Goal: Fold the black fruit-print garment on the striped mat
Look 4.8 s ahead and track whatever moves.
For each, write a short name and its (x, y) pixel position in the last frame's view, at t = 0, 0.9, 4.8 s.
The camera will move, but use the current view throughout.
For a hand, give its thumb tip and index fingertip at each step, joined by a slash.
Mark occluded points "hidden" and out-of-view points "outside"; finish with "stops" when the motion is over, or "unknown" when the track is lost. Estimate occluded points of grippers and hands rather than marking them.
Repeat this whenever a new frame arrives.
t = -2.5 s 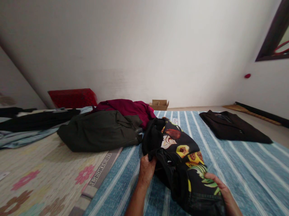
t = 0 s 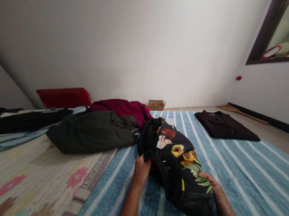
black fruit-print garment: (175, 160) (174, 160) (171, 133)
left hand: (155, 154)/(155, 157) (155, 155)/(155, 157) (156, 132)/(155, 132)
right hand: (199, 181)/(199, 176) (198, 181)/(198, 175) (188, 138)/(190, 141)

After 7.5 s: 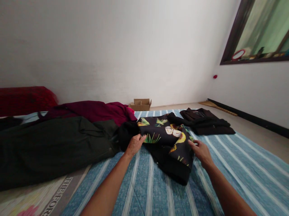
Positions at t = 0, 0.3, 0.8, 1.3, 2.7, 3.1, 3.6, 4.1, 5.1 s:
black fruit-print garment: (165, 139) (162, 139) (169, 143) (170, 145) (170, 160) (170, 163) (168, 161) (166, 156) (166, 149)
left hand: (147, 138)/(146, 140) (148, 143)/(148, 142) (136, 126)/(136, 131) (136, 155)/(139, 147) (123, 182)/(127, 175) (126, 190)/(128, 181) (133, 143)/(137, 150) (140, 130)/(139, 131) (135, 128)/(131, 124)
right hand: (188, 140)/(192, 141) (178, 149)/(183, 145) (202, 156)/(201, 147) (199, 163)/(205, 151) (219, 169)/(215, 155) (221, 173)/(216, 159) (207, 158)/(207, 153) (185, 133)/(185, 132) (192, 117)/(194, 117)

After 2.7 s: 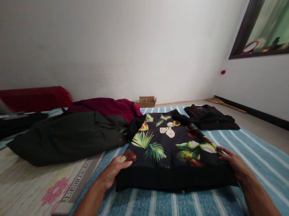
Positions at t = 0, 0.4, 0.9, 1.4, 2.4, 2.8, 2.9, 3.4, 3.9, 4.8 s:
black fruit-print garment: (173, 149) (172, 152) (170, 150) (169, 146) (169, 142) (169, 140) (168, 139) (172, 145) (174, 151) (169, 143)
left hand: (133, 163)/(135, 159) (135, 169)/(136, 163) (139, 134)/(143, 140) (146, 123)/(144, 124) (141, 122)/(137, 119) (141, 123)/(137, 121) (141, 122)/(137, 122) (165, 131)/(164, 127) (165, 132)/(164, 128) (152, 127)/(151, 124)
right hand: (219, 158)/(216, 147) (221, 162)/(217, 151) (207, 149)/(208, 145) (187, 127)/(188, 126) (196, 112)/(198, 112) (182, 113)/(182, 112) (179, 115)/(179, 113) (168, 112)/(167, 112) (164, 114)/(164, 112) (173, 115)/(175, 115)

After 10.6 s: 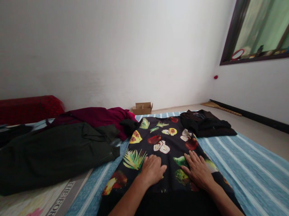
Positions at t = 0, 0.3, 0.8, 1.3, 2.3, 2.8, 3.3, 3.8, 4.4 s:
left hand: (165, 165)/(162, 164) (172, 141)/(166, 136) (175, 137)/(169, 132) (179, 142)/(172, 137) (186, 165)/(178, 153) (185, 167)/(177, 155) (185, 173)/(178, 160) (171, 164)/(163, 153) unknown
right hand: (181, 167)/(184, 155) (180, 166)/(183, 155) (179, 165)/(182, 155) (182, 164)/(187, 153) (188, 167)/(193, 155) stops

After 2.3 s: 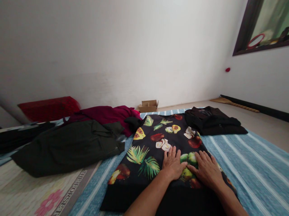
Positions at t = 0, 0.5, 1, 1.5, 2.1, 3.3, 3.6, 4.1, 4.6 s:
left hand: (187, 162)/(180, 150) (185, 164)/(179, 152) (185, 169)/(179, 157) (172, 160)/(165, 149) unknown

